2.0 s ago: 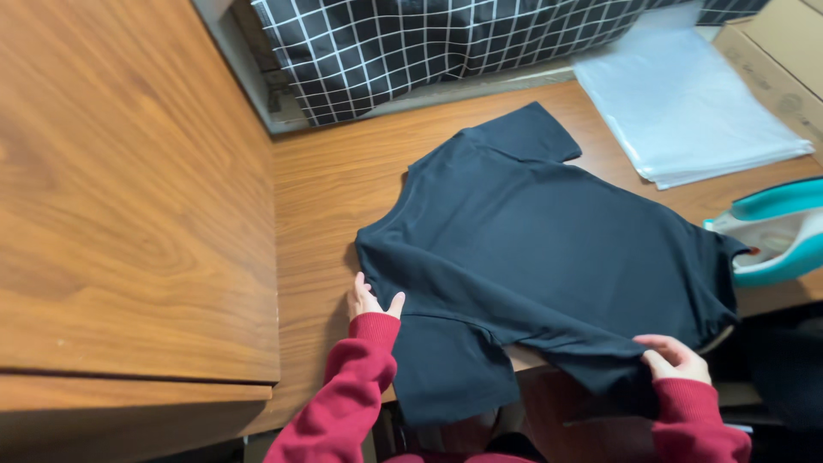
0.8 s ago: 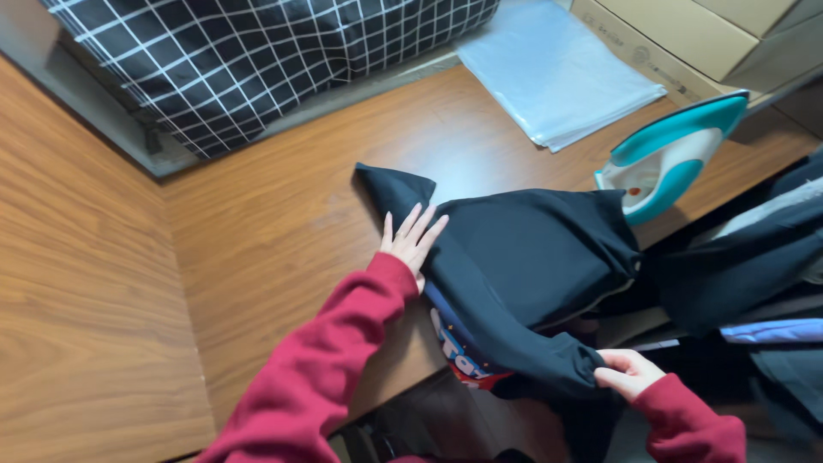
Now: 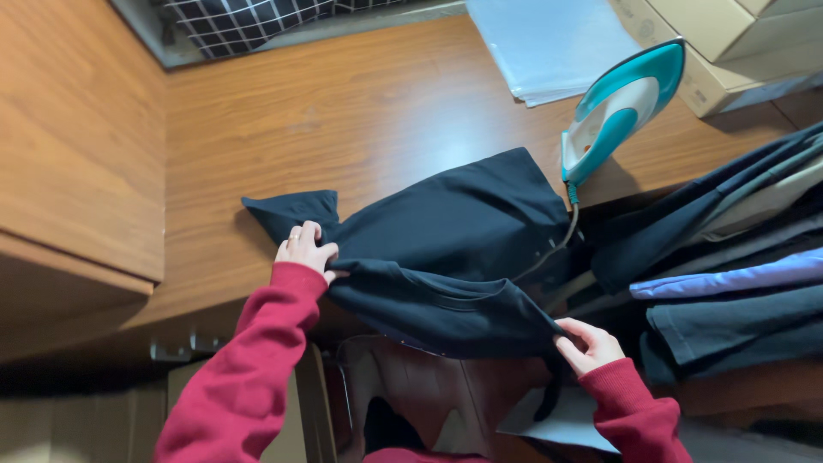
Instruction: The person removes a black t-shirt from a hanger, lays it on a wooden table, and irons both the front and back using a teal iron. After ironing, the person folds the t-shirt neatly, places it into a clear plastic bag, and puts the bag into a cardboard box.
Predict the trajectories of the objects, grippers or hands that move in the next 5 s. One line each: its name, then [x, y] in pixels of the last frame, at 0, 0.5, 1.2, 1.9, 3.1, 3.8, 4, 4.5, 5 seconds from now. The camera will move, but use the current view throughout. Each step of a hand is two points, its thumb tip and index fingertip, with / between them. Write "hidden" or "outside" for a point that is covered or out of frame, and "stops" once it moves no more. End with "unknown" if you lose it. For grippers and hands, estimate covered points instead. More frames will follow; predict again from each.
black printed t-shirt: [437, 257] [414, 330] [391, 190] [385, 131] [381, 130] [394, 138] [390, 139] [391, 148] [394, 152]
left hand: [347, 275]/[329, 265] [289, 383]/[285, 392] [176, 146]/[163, 145] [242, 60]/[238, 60] [202, 92]/[171, 104] [313, 112]/[303, 99] [300, 109]/[284, 84] [306, 126]/[285, 99] [312, 127]/[288, 108]
right hand: [556, 339]/[548, 331] [544, 300]/[530, 298] [581, 53]/[557, 42] [474, 3]/outside [405, 138]/[407, 119] [401, 143]/[407, 120] [399, 142]/[404, 119] [525, 101]/[565, 103] [526, 89]/[543, 95]

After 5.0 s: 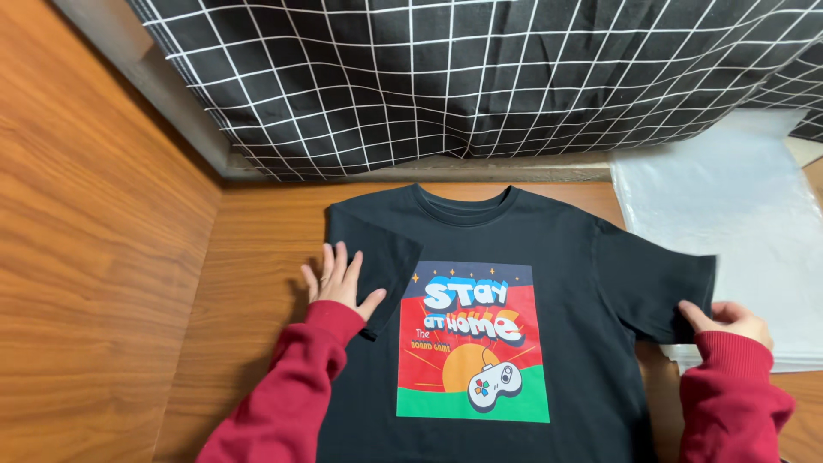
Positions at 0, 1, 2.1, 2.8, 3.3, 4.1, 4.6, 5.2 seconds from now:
black printed t-shirt: [476, 341] [466, 336] [469, 329] [473, 396] [475, 450] [462, 400] [454, 389] [455, 378]
left hand: [381, 291]/[359, 254] [534, 314]/[539, 285] [340, 228]/[304, 219] [288, 363]/[282, 333] [296, 412]/[293, 408] [316, 318]/[298, 307] [422, 312]/[412, 269] [357, 284]/[333, 255]
right hand: [682, 305]/[704, 318] [559, 284]/[577, 258] [599, 249]/[613, 242] [692, 394]/[704, 390] outside/[677, 429] [603, 344]/[617, 326] [478, 304]/[492, 277] [558, 303]/[584, 281]

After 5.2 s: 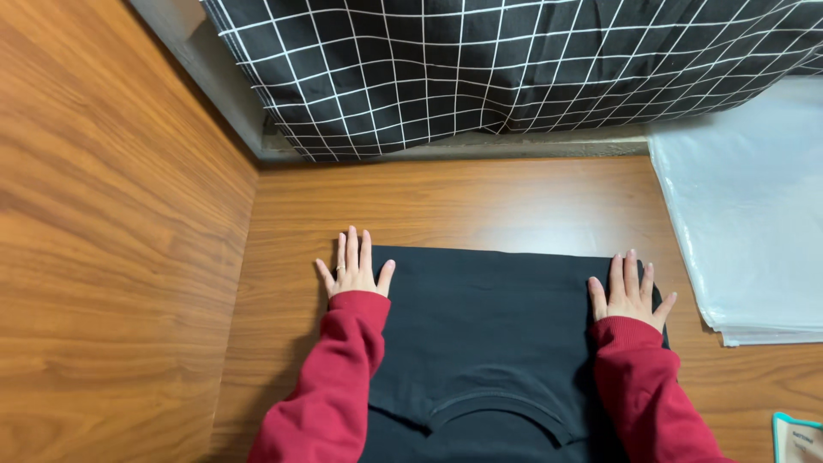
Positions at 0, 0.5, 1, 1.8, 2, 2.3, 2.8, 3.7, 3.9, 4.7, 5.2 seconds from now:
black printed t-shirt: [489, 354] [489, 372] [495, 372] [497, 367] [495, 368] [495, 371] [495, 387] [491, 372] [489, 369] [506, 339] [507, 332]
left hand: [391, 263]/[366, 235] [435, 353]/[411, 311] [353, 300]/[323, 282] [312, 345]/[300, 336] [312, 404]/[321, 399] [320, 392]/[301, 368] [352, 400]/[326, 367] [424, 375]/[394, 332] [466, 420]/[445, 371] outside/[415, 438] outside
right hand: [590, 280]/[615, 258] [532, 364]/[552, 328] [640, 305]/[689, 291] [728, 369]/[718, 347] [681, 412]/[669, 394] [660, 401]/[675, 368] [669, 388]/[682, 368] [548, 348]/[571, 309] [471, 425]/[470, 385] [556, 325]/[570, 298] [521, 402]/[528, 359]

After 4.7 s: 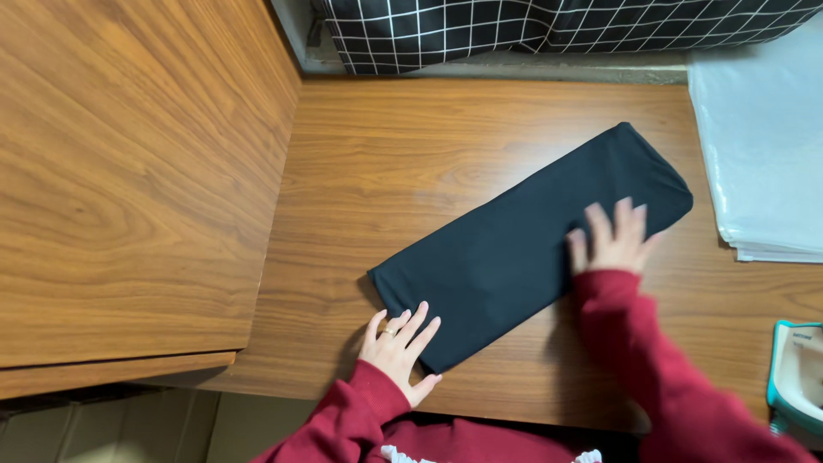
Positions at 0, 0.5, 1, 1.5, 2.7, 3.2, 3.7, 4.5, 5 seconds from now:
black printed t-shirt: [527, 244] [527, 241] [538, 241] [543, 238] [535, 279] [525, 278] [470, 269] [457, 262] [449, 255]
left hand: [437, 378]/[437, 319] [458, 413]/[467, 350] [456, 380]/[477, 339] [438, 326]/[472, 317] [532, 239]/[500, 233] [481, 289]/[444, 300] [407, 227]/[390, 240] [372, 233]/[356, 232] [443, 282]/[417, 243]
right hand: [576, 235]/[593, 211] [535, 305]/[545, 269] [514, 398]/[519, 356] [560, 365]/[553, 344] [589, 264]/[601, 259] [582, 246]/[591, 258] [535, 290]/[537, 298] [540, 271]/[575, 258] [471, 257]/[476, 224]

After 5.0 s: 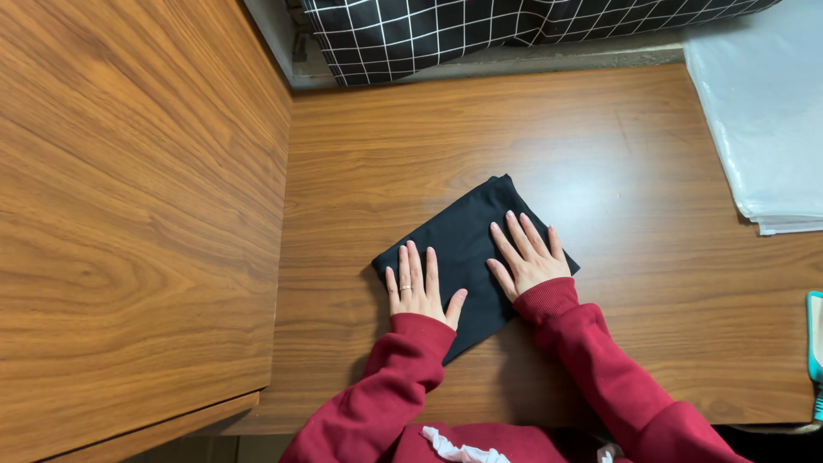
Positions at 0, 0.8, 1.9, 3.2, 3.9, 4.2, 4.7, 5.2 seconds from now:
black printed t-shirt: [469, 264] [435, 248] [391, 212] stops
clear plastic zip bag: hidden hidden outside [576, 231] [581, 239] [584, 242] [615, 245] [616, 258]
left hand: [465, 291]/[433, 253] [480, 302]/[477, 253] [466, 244]/[448, 210] [604, 402]/[622, 384] [615, 392]/[615, 391] [643, 422]/[637, 401] [540, 338]/[537, 333] [460, 292]/[458, 267]
right hand: [490, 262]/[491, 227] [612, 278]/[619, 259] [739, 188]/[739, 190] [622, 409]/[625, 399] [634, 400]/[628, 404] [641, 401]/[636, 402] [711, 416]/[710, 419] [727, 420]/[745, 410]

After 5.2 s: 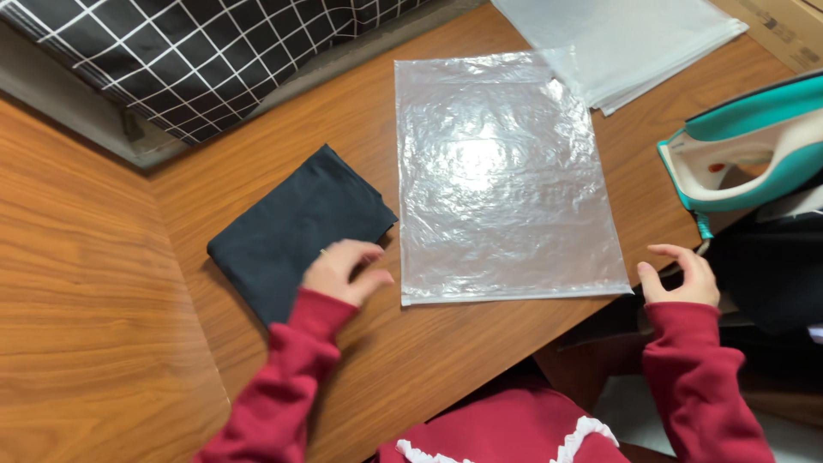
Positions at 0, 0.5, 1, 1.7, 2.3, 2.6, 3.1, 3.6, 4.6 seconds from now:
black printed t-shirt: [296, 238] [324, 248] [345, 300] [603, 323] [563, 352] [565, 345] [564, 277] [549, 238] [454, 100]
clear plastic zip bag: [502, 180] [500, 170] [498, 159] [494, 156] [500, 155] [506, 151] [498, 156] [496, 140] [452, 142]
left hand: [391, 275]/[380, 254] [310, 206]/[281, 198] [309, 284]/[309, 260] [487, 298]/[476, 266] [497, 228]/[494, 231] [514, 247]/[512, 245] [479, 283]/[487, 270] [440, 268]/[443, 261] [420, 282]/[425, 276]
right hand: [645, 266]/[653, 252] [497, 255]/[499, 227] [379, 282]/[398, 252] [655, 324]/[639, 324] [606, 351]/[587, 347] [604, 313]/[594, 313] [576, 296]/[574, 285] [556, 273]/[580, 252] [477, 138]/[474, 121]

